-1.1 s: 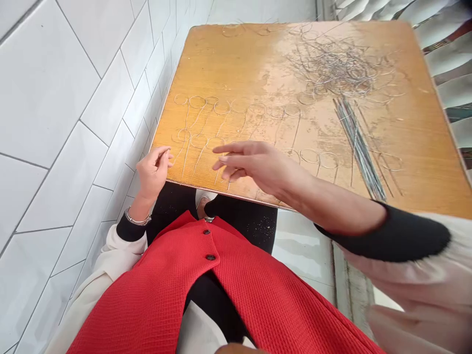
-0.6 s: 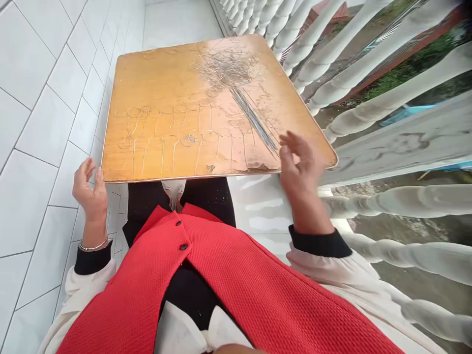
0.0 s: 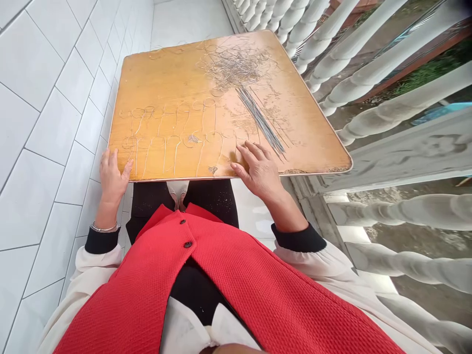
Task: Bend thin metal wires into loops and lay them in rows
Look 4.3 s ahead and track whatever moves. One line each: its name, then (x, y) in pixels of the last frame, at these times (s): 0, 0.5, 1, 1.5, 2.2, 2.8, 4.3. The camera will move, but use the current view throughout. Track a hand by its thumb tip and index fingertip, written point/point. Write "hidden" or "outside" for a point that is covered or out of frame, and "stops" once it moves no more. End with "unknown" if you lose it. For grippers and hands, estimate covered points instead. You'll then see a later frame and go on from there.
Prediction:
bunch of looped metal wires: (188, 149) (190, 150) (180, 155) (175, 156) (171, 155) (169, 154) (168, 158)
left hand: (132, 161)/(116, 149) (140, 162)/(126, 150) (154, 165)/(141, 153) (151, 164)/(138, 152) (164, 167)/(151, 149) (160, 175)/(150, 152) (163, 165)/(157, 141)
right hand: (231, 165)/(234, 146) (221, 169)/(223, 151) (207, 171)/(210, 155) (193, 175)/(195, 159) (174, 182)/(173, 165) (183, 180)/(169, 160) (182, 174)/(166, 161)

